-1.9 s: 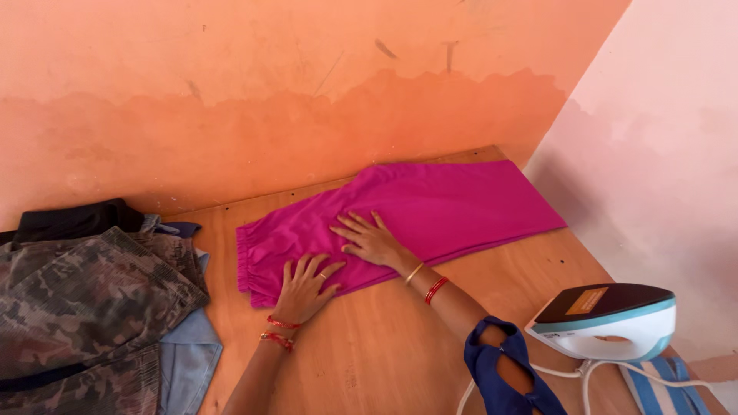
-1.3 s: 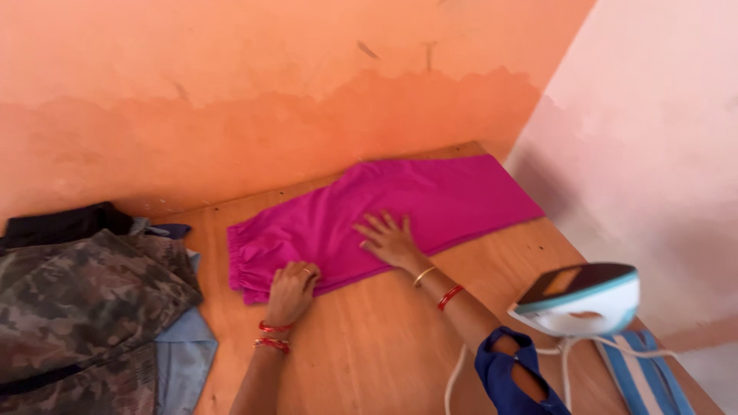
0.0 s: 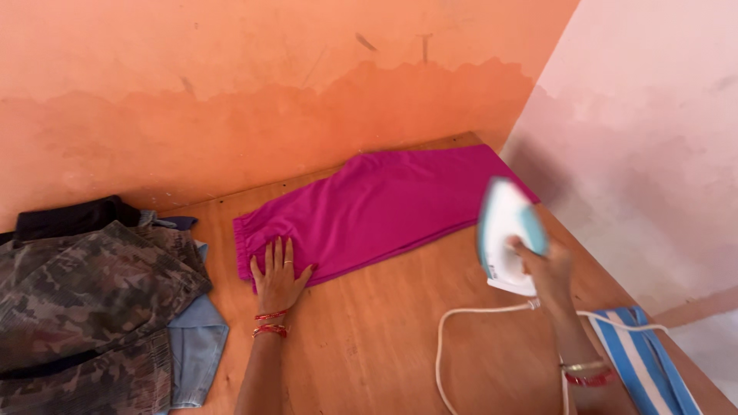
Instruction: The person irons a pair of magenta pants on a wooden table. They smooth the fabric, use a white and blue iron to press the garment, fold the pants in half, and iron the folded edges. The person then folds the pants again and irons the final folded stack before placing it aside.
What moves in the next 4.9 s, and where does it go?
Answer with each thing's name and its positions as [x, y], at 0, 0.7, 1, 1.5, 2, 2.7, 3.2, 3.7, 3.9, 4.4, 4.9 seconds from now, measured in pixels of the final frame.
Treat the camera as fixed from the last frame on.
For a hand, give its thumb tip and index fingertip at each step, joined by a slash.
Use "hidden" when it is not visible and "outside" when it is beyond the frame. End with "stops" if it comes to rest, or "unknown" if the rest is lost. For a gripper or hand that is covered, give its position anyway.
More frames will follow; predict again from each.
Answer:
white and blue iron: [510, 236] [329, 228] [408, 197] [367, 211] [332, 242] [440, 220] [440, 202] [453, 179] [400, 186] [385, 211] [492, 177]
left hand: [311, 265]/[287, 239] [311, 269]/[278, 242] [310, 269]/[280, 243] [309, 268]/[279, 242] [301, 267]/[267, 242] [373, 245]/[355, 218] [377, 241]/[354, 217] [378, 239]/[354, 214] [377, 240]/[353, 214] [346, 241]/[336, 218] [348, 239]/[338, 216]
right hand: [514, 242]/[519, 247] [315, 214]/[323, 205] [402, 178]/[408, 172] [356, 199]/[362, 194] [320, 233]/[325, 223] [434, 210]/[440, 207] [438, 191]/[443, 186] [448, 167]/[456, 165] [400, 174]/[403, 170] [383, 200]/[385, 192] [492, 165]/[500, 163]

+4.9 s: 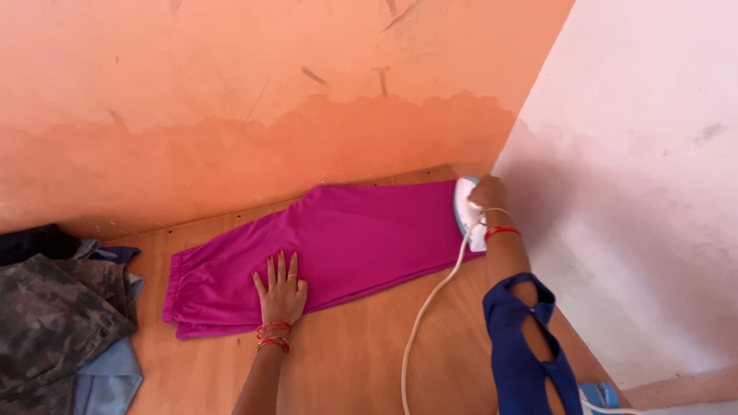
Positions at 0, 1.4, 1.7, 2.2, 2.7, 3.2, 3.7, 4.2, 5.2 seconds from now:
white and blue iron: [470, 212] [374, 253] [322, 250] [219, 292] [217, 284] [273, 301] [362, 259] [280, 305] [322, 289]
left hand: [299, 280]/[292, 253] [238, 308]/[218, 285] [238, 313]/[216, 288] [221, 317]/[199, 294] [206, 318]/[196, 305] [194, 324]/[191, 304] [229, 323]/[237, 312] [223, 316]/[224, 315] [235, 323]/[248, 313]
right hand: [468, 200]/[477, 198] [372, 232]/[379, 229] [329, 233]/[336, 230] [233, 278]/[240, 265] [229, 273]/[236, 261] [294, 285]/[295, 276] [376, 241]/[379, 234] [305, 292]/[297, 284] [318, 277]/[316, 263]

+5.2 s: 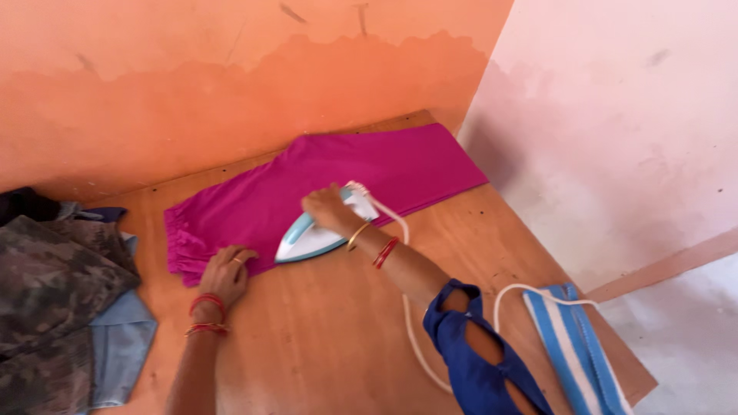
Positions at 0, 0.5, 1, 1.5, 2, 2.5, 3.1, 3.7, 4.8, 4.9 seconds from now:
white and blue iron: [323, 228] [455, 190] [439, 199] [436, 242] [498, 216] [501, 226] [499, 233] stops
camouflage pants: [55, 302] [55, 302] [55, 302] [55, 302] [55, 302] [55, 302] [55, 302] [55, 302] [55, 302] outside
left hand: [243, 264]/[254, 254] [238, 271]/[252, 257] [237, 272]/[250, 258] [234, 270]/[245, 257] [234, 269]/[244, 257] [235, 268]/[244, 257] [249, 277]/[246, 260] [86, 330]/[71, 315] outside outside
right hand: [315, 223]/[312, 210] [448, 180]/[449, 173] [432, 197]/[436, 183] [434, 230]/[437, 217] [497, 232]/[506, 223] [493, 240]/[504, 231] [495, 244]/[534, 235] [275, 302]/[277, 284] [242, 317]/[243, 306] [250, 320]/[251, 308]

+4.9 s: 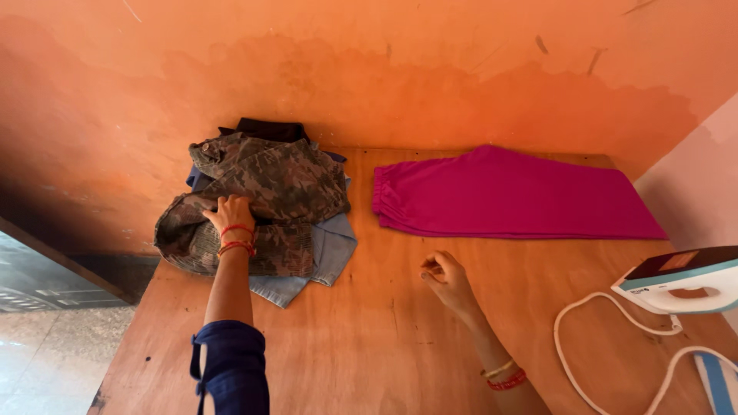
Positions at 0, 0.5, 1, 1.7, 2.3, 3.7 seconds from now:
camouflage pants: [251, 203] [270, 203] [389, 300] [425, 305] [448, 332] [424, 260]
left hand: [243, 207]/[247, 199] [322, 209]/[334, 205] [387, 272]/[393, 264] [408, 363]/[403, 325] [414, 335]/[422, 350] [389, 246]/[383, 220]
right hand: [422, 271]/[425, 263] [402, 257]/[394, 245] [494, 276]/[463, 277] [478, 325]/[494, 291] [585, 312]/[585, 304] [516, 255]/[522, 232]

